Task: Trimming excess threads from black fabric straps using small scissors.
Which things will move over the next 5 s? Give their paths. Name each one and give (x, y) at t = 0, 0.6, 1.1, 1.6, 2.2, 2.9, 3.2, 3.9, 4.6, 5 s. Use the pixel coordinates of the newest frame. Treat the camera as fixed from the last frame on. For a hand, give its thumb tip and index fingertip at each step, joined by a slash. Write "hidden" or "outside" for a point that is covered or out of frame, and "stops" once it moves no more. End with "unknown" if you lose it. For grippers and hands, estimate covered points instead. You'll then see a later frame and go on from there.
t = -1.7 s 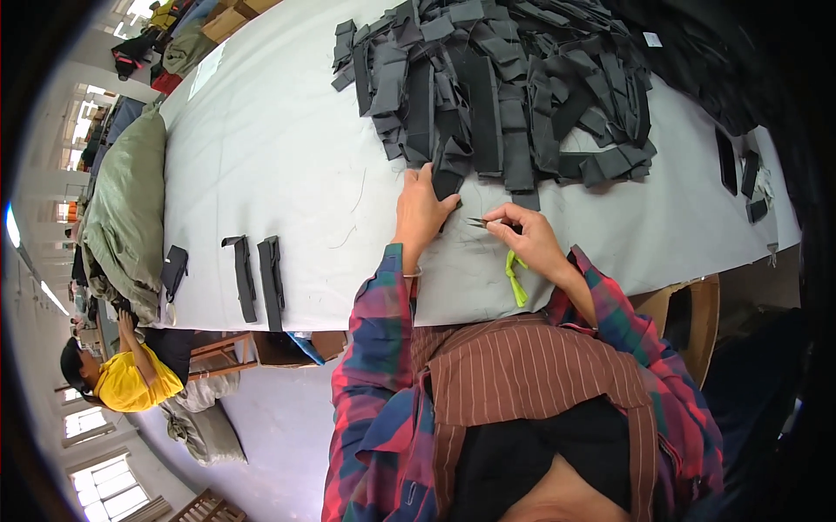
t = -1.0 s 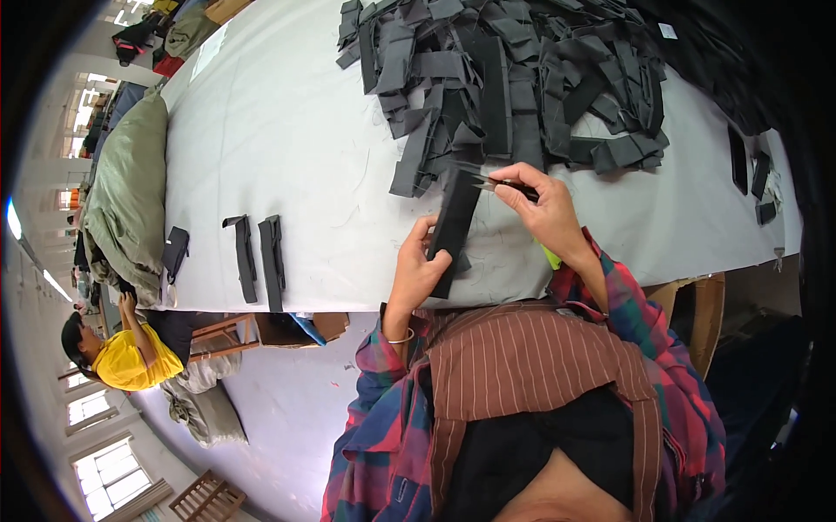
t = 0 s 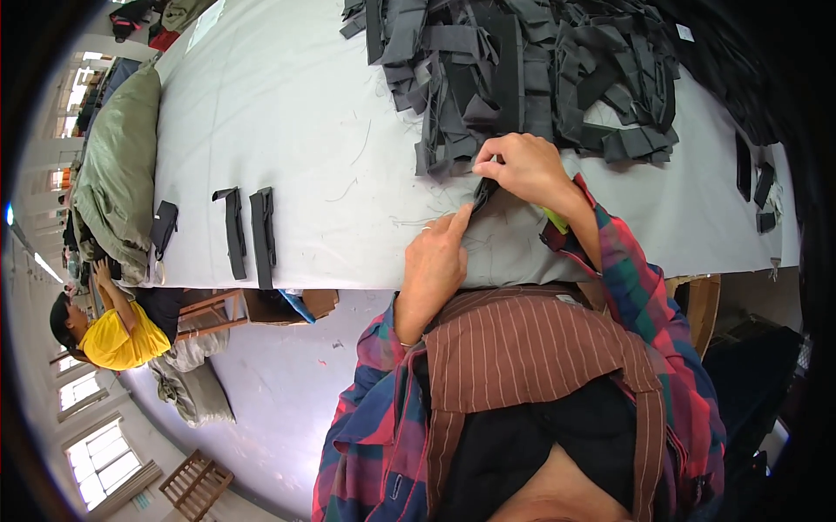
black fabric strap: (479, 200) (485, 209) (450, 216) (447, 220) (429, 207) (415, 206) (417, 208) (400, 205) (450, 217) (448, 216)
small scissors with yellow-green cord: (483, 164) (481, 168) (479, 190) (477, 184) (473, 225) (476, 227) (473, 227) (489, 243) (499, 139) (498, 140)
left hand: (451, 245)/(467, 205) (457, 243)/(474, 203) (442, 217)/(459, 188) (416, 202)/(461, 193) (398, 196)/(438, 185) (382, 200)/(417, 182) (383, 200)/(416, 182) (367, 198)/(393, 183) (424, 200)/(458, 206) (423, 200)/(456, 203)
right hand: (483, 169)/(486, 167) (475, 170)/(473, 171) (480, 198)/(479, 182) (481, 189)/(479, 173) (474, 227)/(470, 216) (478, 235)/(481, 224) (473, 234)/(478, 223) (485, 252)/(484, 236) (480, 150)/(480, 133) (494, 146)/(495, 130)

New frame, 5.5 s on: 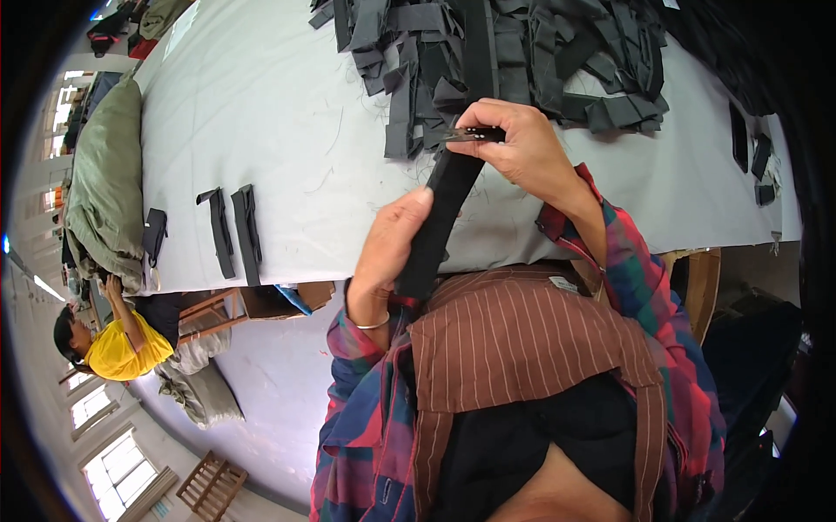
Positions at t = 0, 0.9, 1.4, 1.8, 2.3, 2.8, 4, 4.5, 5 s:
black fabric strap: (439, 215) (364, 155) (384, 166) (387, 167) (395, 169) (434, 184) (426, 195) (432, 195) (434, 193)
small scissors with yellow-green cord: (473, 134) (479, 159) (487, 113) (459, 173) (471, 177) (479, 152) (453, 183) (449, 177) (448, 178)
left hand: (423, 194)/(448, 201) (400, 180)/(394, 139) (419, 199)/(412, 157) (399, 188)/(413, 157) (418, 191)/(427, 167) (447, 221)/(451, 195) (415, 199)/(415, 192) (426, 202)/(424, 198) (428, 203)/(429, 197)
right hand: (455, 142)/(460, 129) (443, 164)/(446, 159) (464, 118)/(465, 117) (451, 185)/(445, 167) (453, 207)/(449, 171) (466, 162)/(465, 157) (456, 193)/(456, 177) (448, 185)/(449, 172) (449, 181)/(449, 172)

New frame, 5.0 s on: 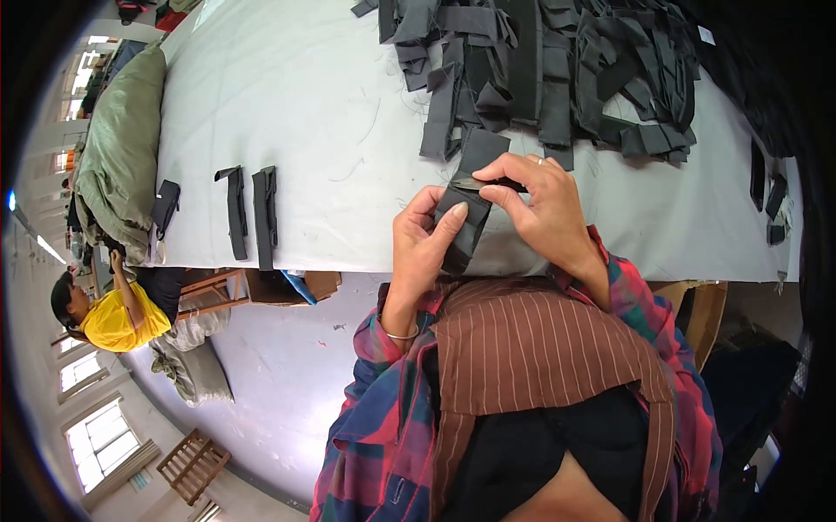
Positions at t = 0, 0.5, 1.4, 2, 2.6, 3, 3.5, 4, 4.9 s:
black fabric strap: (469, 198) (467, 195) (455, 190) (454, 194) (452, 182) (437, 180) (418, 167) (407, 161) (431, 166)
small scissors with yellow-green cord: (487, 185) (490, 184) (505, 172) (483, 195) (514, 159) (497, 196) (490, 203) (461, 188) (464, 198)
left hand: (463, 207)/(463, 201) (466, 211)/(462, 206) (456, 215)/(451, 204) (458, 217)/(453, 206) (450, 207)/(440, 198) (429, 202)/(416, 202) (414, 199)/(403, 204) (423, 218)/(416, 221) (442, 221)/(435, 226)
right hand: (488, 188)/(488, 180) (491, 190)/(496, 180) (497, 183)/(506, 168) (492, 201)/(494, 188) (493, 166)/(501, 160) (481, 202)/(490, 204) (478, 210)/(479, 200) (457, 194)/(461, 180) (462, 203)/(475, 196)

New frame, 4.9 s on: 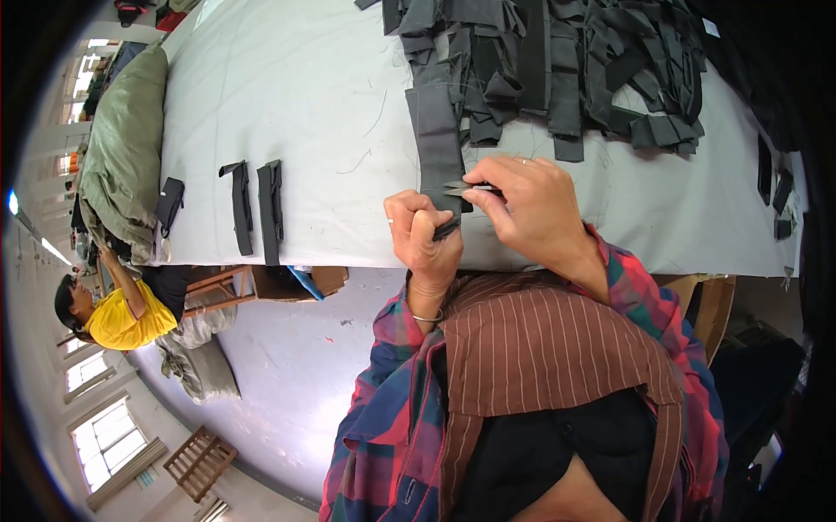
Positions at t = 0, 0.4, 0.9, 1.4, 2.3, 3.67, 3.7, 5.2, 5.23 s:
black fabric strap: (439, 157) (447, 154) (392, 165) (417, 170) (449, 177) (454, 177) (454, 178) (480, 198) (484, 197)
small scissors with yellow-green cord: (473, 188) (456, 190) (483, 177) (477, 198) (494, 172) (513, 220) (513, 221) (536, 165) (539, 163)
left hand: (451, 213)/(444, 217) (456, 214)/(452, 217) (394, 186)/(409, 187) (392, 190)/(438, 172) (454, 197)/(481, 184) (461, 199)/(463, 182) (462, 199)/(463, 182) (485, 203)/(470, 180) (493, 202)/(482, 175)
right hand: (471, 193)/(485, 186) (460, 193)/(473, 188) (474, 186)/(476, 164) (470, 214)/(460, 174) (475, 184)/(484, 182) (510, 226)/(517, 213) (510, 226)/(518, 213) (513, 173)/(516, 172) (514, 169)/(516, 170)

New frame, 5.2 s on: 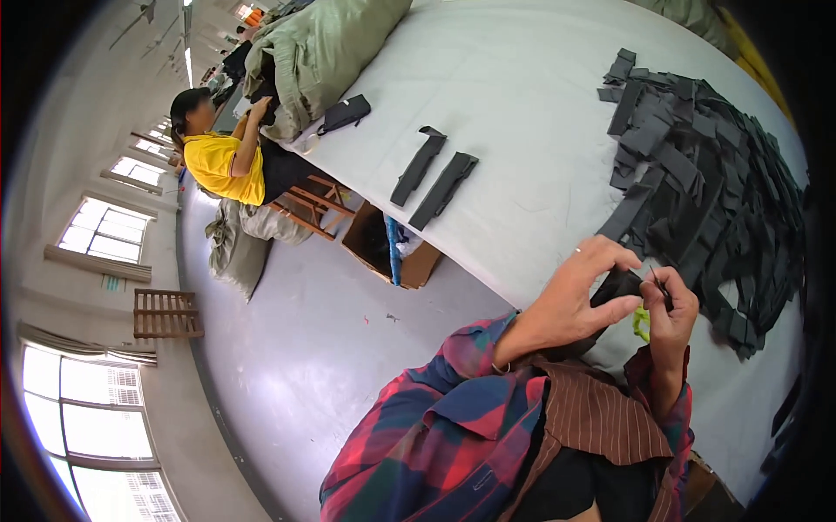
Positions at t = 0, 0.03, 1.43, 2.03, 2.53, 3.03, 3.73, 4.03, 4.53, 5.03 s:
black fabric strap: (619, 284) (621, 285) (601, 311) (601, 306) (597, 307) (595, 304) (598, 271) (603, 268) (596, 273) (576, 297)
small scissors with yellow-green cord: (660, 287) (663, 287) (631, 268) (644, 278) (660, 275) (637, 263) (652, 278) (633, 273) (627, 306) (590, 343)
left hand: (626, 288)/(626, 268) (629, 291)/(633, 270) (612, 267)/(613, 268) (607, 259)/(610, 259) (601, 262)/(605, 260) (593, 259)/(612, 263) (588, 226)/(595, 217) (596, 232)/(605, 213) (581, 264)/(586, 235) (554, 305)/(567, 265)
right hand: (644, 283)/(646, 284) (646, 281)/(646, 283) (638, 271)/(641, 266) (642, 286)/(648, 273) (643, 284)/(655, 266) (626, 261)/(626, 256) (626, 282)/(622, 281) (601, 287)/(612, 257) (603, 302)/(602, 300) (596, 341)/(585, 330)

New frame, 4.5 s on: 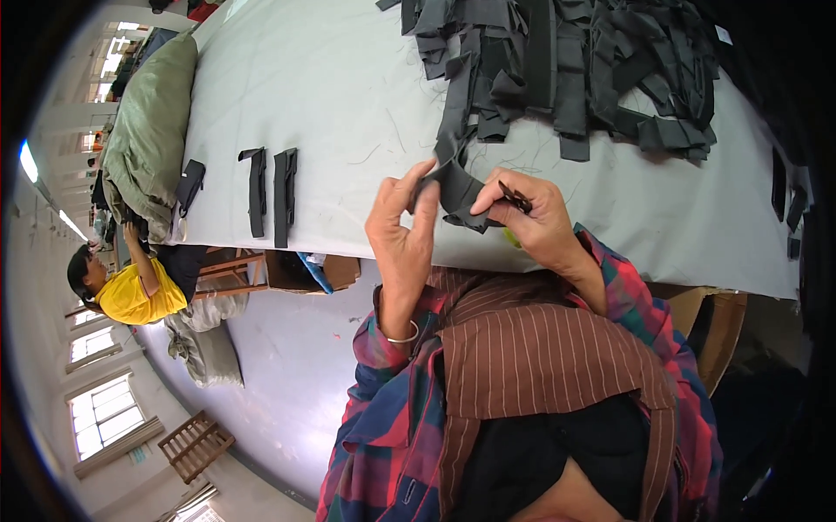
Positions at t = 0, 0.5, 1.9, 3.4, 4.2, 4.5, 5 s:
black fabric strap: (453, 187) (458, 219) (425, 220) (424, 228) (429, 229) (426, 207) (454, 229)
small scissors with yellow-green cord: (513, 197) (503, 256) (500, 216) (455, 221) (465, 220) (472, 211) (510, 204)
left hand: (431, 188)/(418, 156) (440, 242)/(432, 193) (463, 234)/(410, 177) (464, 233)/(406, 179) (469, 236)/(432, 182) (451, 225)/(417, 184) (439, 220)/(425, 190)
right hand: (483, 210)/(478, 210) (512, 249)/(486, 248) (505, 225)/(504, 210) (478, 229)/(475, 219) (477, 222)/(479, 216) (485, 215)/(483, 208) (508, 208)/(501, 194)

